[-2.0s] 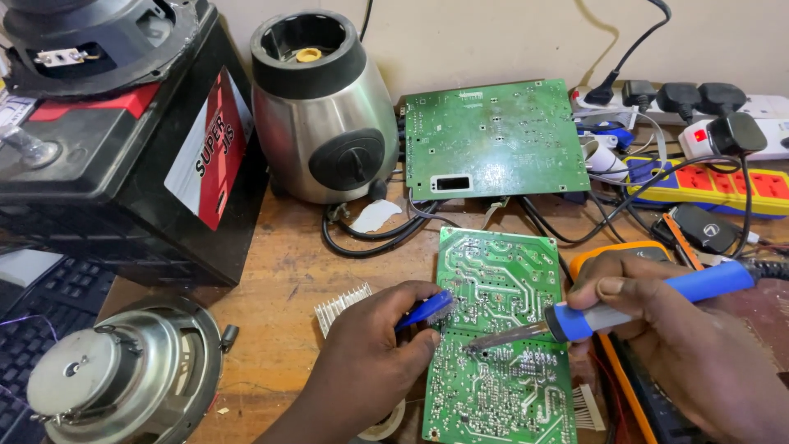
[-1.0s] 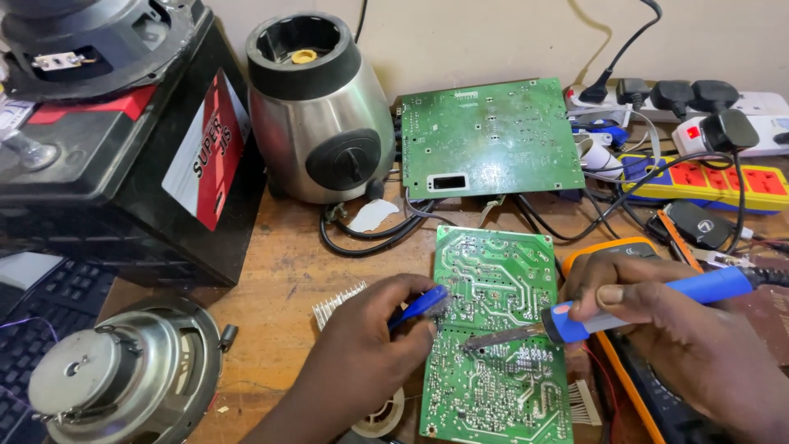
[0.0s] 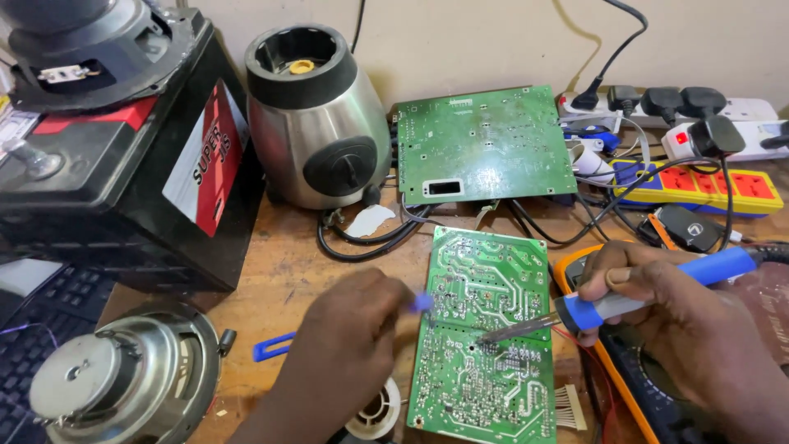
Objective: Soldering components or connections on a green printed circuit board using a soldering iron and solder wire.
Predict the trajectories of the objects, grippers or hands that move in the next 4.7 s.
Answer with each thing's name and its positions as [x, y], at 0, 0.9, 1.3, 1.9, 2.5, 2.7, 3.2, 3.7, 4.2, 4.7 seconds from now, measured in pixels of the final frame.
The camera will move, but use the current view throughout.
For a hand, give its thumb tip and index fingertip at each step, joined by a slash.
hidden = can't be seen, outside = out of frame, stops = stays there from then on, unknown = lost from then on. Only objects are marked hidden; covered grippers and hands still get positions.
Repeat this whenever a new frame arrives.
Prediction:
blue and grey soldering iron: [620, 301] [593, 306] [589, 310] [591, 306] [589, 305] [590, 304] [594, 308] [600, 316] [597, 309] [597, 307]
blue plastic brush: [345, 327] [363, 329] [363, 328] [362, 328] [363, 328] [363, 327] [363, 328] [365, 332] [364, 331] [371, 332]
left hand: [387, 328]/[408, 313] [421, 325]/[426, 286] [420, 323]/[427, 287] [421, 324]/[428, 285] [420, 323]/[427, 286] [421, 322]/[428, 287] [410, 318]/[429, 291] [423, 327]/[435, 288] [418, 332]/[433, 290] [417, 323]/[445, 320]
right hand: [617, 273]/[587, 295] [582, 276]/[550, 298] [579, 275]/[544, 303] [582, 268]/[550, 298] [583, 267]/[548, 296] [583, 267]/[551, 295] [587, 272]/[556, 303] [591, 280]/[560, 307] [593, 276]/[562, 302] [588, 268]/[556, 300]

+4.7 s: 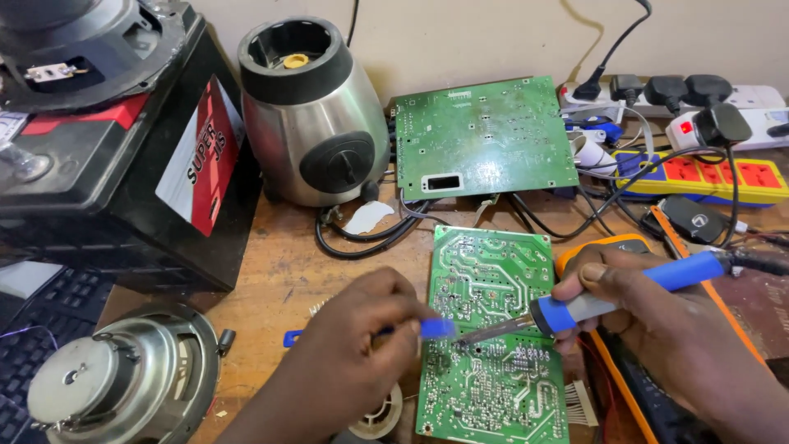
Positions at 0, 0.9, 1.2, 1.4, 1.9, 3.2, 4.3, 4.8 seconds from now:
blue and grey soldering iron: [599, 303] [614, 285] [608, 281] [593, 289] [587, 292] [601, 293] [586, 298] [588, 306]
blue plastic brush: [370, 332] [352, 319] [363, 315] [363, 318] [362, 318] [377, 339] [363, 326] [355, 328]
green circuit board with silver traces: [492, 338] [473, 321] [472, 319] [472, 318] [472, 314] [478, 320] [473, 316] [472, 324]
left hand: [416, 323]/[444, 319] [414, 308]/[421, 313] [403, 311]/[415, 277] [406, 306]/[416, 282] [406, 308]/[416, 283] [433, 345]/[459, 333] [405, 304]/[419, 283] [389, 331]/[418, 319]
right hand: [590, 263]/[557, 297] [618, 262]/[585, 280] [611, 249]/[573, 276] [590, 255]/[550, 279] [585, 253]/[546, 281] [598, 258]/[564, 287] [583, 259]/[544, 286] [578, 270]/[543, 294]

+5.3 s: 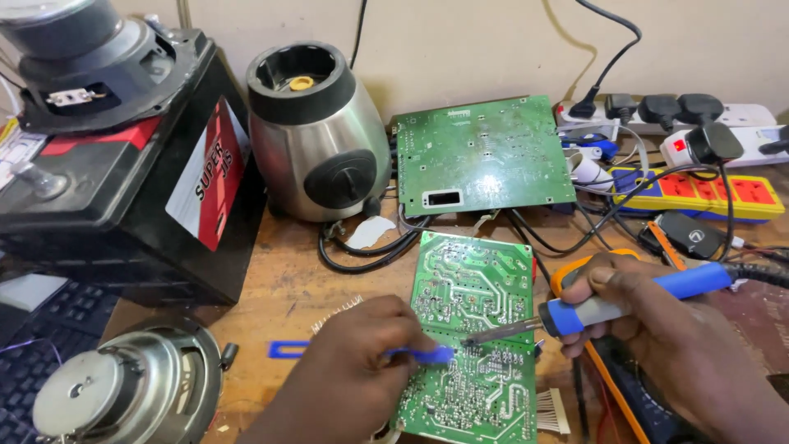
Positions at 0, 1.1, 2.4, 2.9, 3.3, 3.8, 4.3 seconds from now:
blue and grey soldering iron: [604, 308] [576, 321] [598, 312] [584, 325] [582, 338] [574, 380] [582, 356]
blue plastic brush: [361, 352] [359, 339] [348, 340] [368, 342] [364, 346] [366, 347] [350, 346]
left hand: [430, 360]/[437, 358] [403, 318]/[418, 294] [413, 351]/[431, 343] [398, 314]/[414, 283] [407, 324]/[410, 285] [406, 331]/[411, 291] [376, 322]/[417, 305]
right hand: [597, 272]/[563, 306] [570, 285]/[539, 313] [588, 275]/[554, 302] [575, 291]/[543, 320] [570, 303]/[546, 337] [554, 365]/[532, 380] [561, 322]/[541, 358]

